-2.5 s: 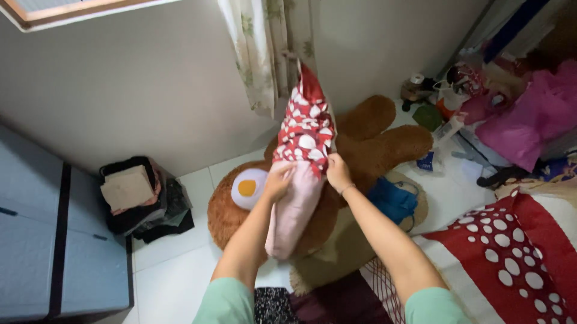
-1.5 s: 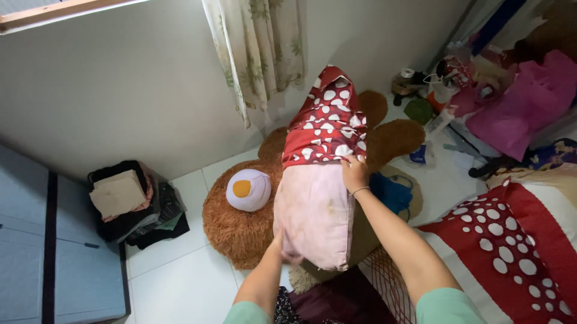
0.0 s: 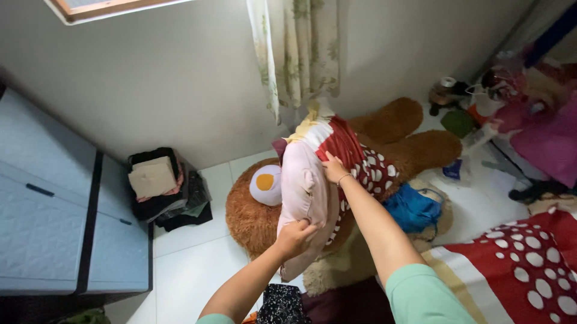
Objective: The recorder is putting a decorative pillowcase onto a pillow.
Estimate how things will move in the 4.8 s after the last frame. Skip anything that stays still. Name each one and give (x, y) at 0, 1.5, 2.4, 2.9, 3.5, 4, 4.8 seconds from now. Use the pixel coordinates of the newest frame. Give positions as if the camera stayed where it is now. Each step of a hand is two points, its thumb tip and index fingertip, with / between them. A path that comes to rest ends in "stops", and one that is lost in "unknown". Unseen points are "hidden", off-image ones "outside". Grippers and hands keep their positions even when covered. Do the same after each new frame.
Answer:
pale pink pillow: (305, 200) (306, 164) (277, 170) (294, 162) (303, 155) (322, 120) (371, 136)
red, white and yellow patterned pillowcase: (350, 157) (387, 159) (378, 143) (379, 144) (396, 133) (350, 192) (359, 200)
left hand: (311, 235)/(322, 224) (295, 136)/(263, 120) (296, 145)/(285, 138) (293, 146)/(292, 135) (248, 169)/(249, 176) (289, 162)/(292, 162) (316, 162)/(320, 163)
right hand: (324, 168)/(318, 163) (358, 149)/(365, 148) (287, 121)/(293, 126) (312, 165)/(312, 130) (341, 130)/(342, 117) (384, 96)/(381, 101) (454, 127)/(469, 109)

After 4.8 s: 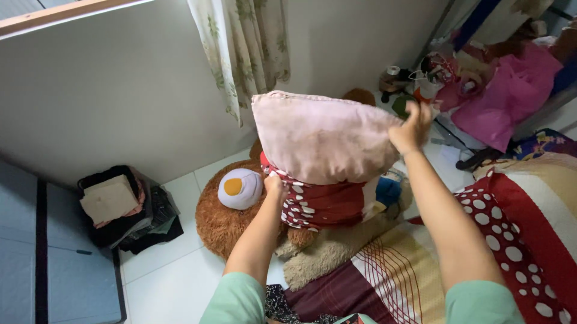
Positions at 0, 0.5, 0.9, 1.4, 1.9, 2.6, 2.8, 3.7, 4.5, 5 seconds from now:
pale pink pillow: (325, 140) (339, 157) (339, 165) (341, 161) (340, 168) (312, 166) (304, 164) (274, 172) (266, 154) (267, 149)
red, white and yellow patterned pillowcase: (325, 202) (315, 215) (310, 214) (307, 211) (301, 215) (312, 217) (311, 214) (304, 213) (313, 201) (310, 200)
left hand: (277, 170)/(281, 171) (266, 179)/(267, 181) (254, 154)/(252, 152) (255, 149)/(248, 149) (261, 148)/(256, 151) (271, 156)/(273, 145) (280, 153)/(279, 137) (275, 161)/(263, 145) (300, 167)/(310, 155) (291, 150)/(296, 132)
right hand: (397, 122)/(408, 104) (293, 170)/(280, 136) (299, 177)/(281, 171) (287, 179)/(275, 152) (287, 177)/(284, 168) (321, 161)/(329, 125) (313, 162)/(323, 127) (319, 168)/(320, 163) (324, 123)/(321, 120) (325, 132)/(322, 123)

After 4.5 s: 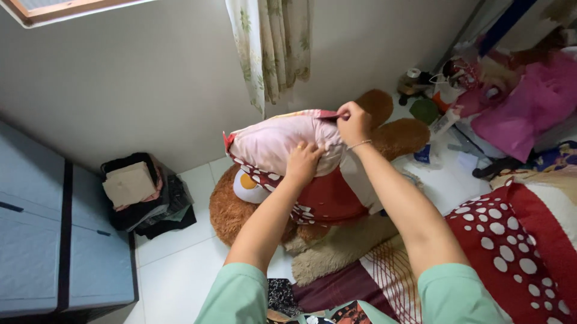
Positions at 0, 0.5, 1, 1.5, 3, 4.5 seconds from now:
pale pink pillow: (281, 144) (283, 139) (301, 158) (309, 168) (317, 125) (321, 153)
red, white and yellow patterned pillowcase: (326, 193) (323, 192) (326, 202) (325, 209) (315, 180) (305, 181)
left hand: (315, 159)/(326, 148) (307, 141)/(313, 123) (322, 159)/(320, 142) (316, 189)/(313, 150) (312, 148)/(310, 126) (306, 147)/(303, 150)
right hand: (342, 116)/(340, 113) (343, 124)/(341, 115) (330, 123)/(326, 125) (330, 134)/(327, 126) (320, 130)/(325, 101) (323, 118)/(322, 118)

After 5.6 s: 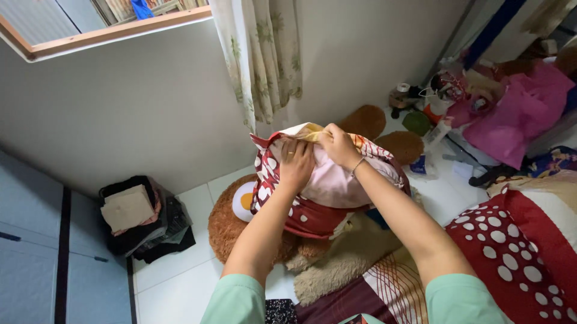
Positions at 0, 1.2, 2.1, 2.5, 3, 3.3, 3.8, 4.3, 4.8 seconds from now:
pale pink pillow: (326, 178) (338, 173) (321, 174) (330, 172) (329, 161) (318, 153) (309, 170) (334, 169) (317, 172)
red, white and yellow patterned pillowcase: (311, 209) (302, 202) (312, 208) (309, 211) (304, 193) (299, 182) (307, 182) (315, 186) (310, 188)
left hand: (312, 154)/(309, 141) (273, 156)/(270, 151) (290, 155)/(294, 139) (285, 150)/(290, 131) (330, 172)/(333, 166) (346, 186)/(347, 166) (344, 178)/(341, 156) (368, 198)/(368, 191) (366, 190)/(357, 182)
right hand: (321, 135)/(325, 137) (302, 162)/(300, 157) (326, 176)/(334, 145) (350, 184)/(372, 153) (360, 152)/(362, 147) (350, 164)/(352, 157) (355, 197)/(356, 195) (374, 168)/(374, 168) (368, 176)/(367, 172)

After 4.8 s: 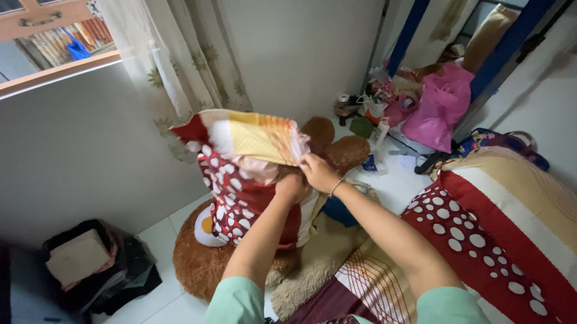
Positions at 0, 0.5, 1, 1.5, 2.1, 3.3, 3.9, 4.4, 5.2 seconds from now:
pale pink pillow: (261, 170) (266, 166) (275, 166) hidden hidden hidden hidden hidden hidden
red, white and yellow patterned pillowcase: (258, 184) (265, 184) (276, 190) (277, 186) (272, 188) (273, 118) (271, 194) (275, 196) (275, 197)
left hand: (306, 179)/(299, 174) (292, 183)/(292, 179) (276, 192)/(272, 182) (280, 179)/(283, 172) (267, 174)/(270, 168) (203, 112)/(201, 103) (240, 232)/(242, 228) (259, 224)/(261, 218) (259, 220)/(260, 213)
right hand: (302, 164)/(302, 162) (300, 167)/(298, 162) (307, 163)/(302, 161) (292, 173)/(293, 172) (291, 180)/(292, 164) (303, 156)/(311, 151) (302, 220)/(303, 218) (294, 215)/(289, 204) (293, 213)/(289, 202)

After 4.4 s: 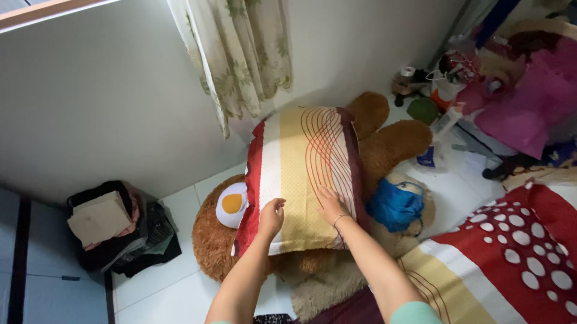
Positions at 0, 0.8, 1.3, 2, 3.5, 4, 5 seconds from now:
red, white and yellow patterned pillowcase: (301, 178) (301, 179) (298, 182) (293, 186) (301, 151) (312, 121) (317, 144)
left hand: (280, 206)/(283, 200) (280, 202)/(283, 195) (269, 206)/(262, 194) (244, 180)/(240, 181) (236, 139)/(238, 154) (188, 63)/(177, 58) (236, 109)/(254, 116)
right hand: (320, 203)/(316, 189) (319, 199)/(315, 187) (335, 198)/(345, 182) (352, 177)/(356, 180) (369, 175)/(365, 149) (433, 49)/(422, 37) (388, 101)/(375, 102)

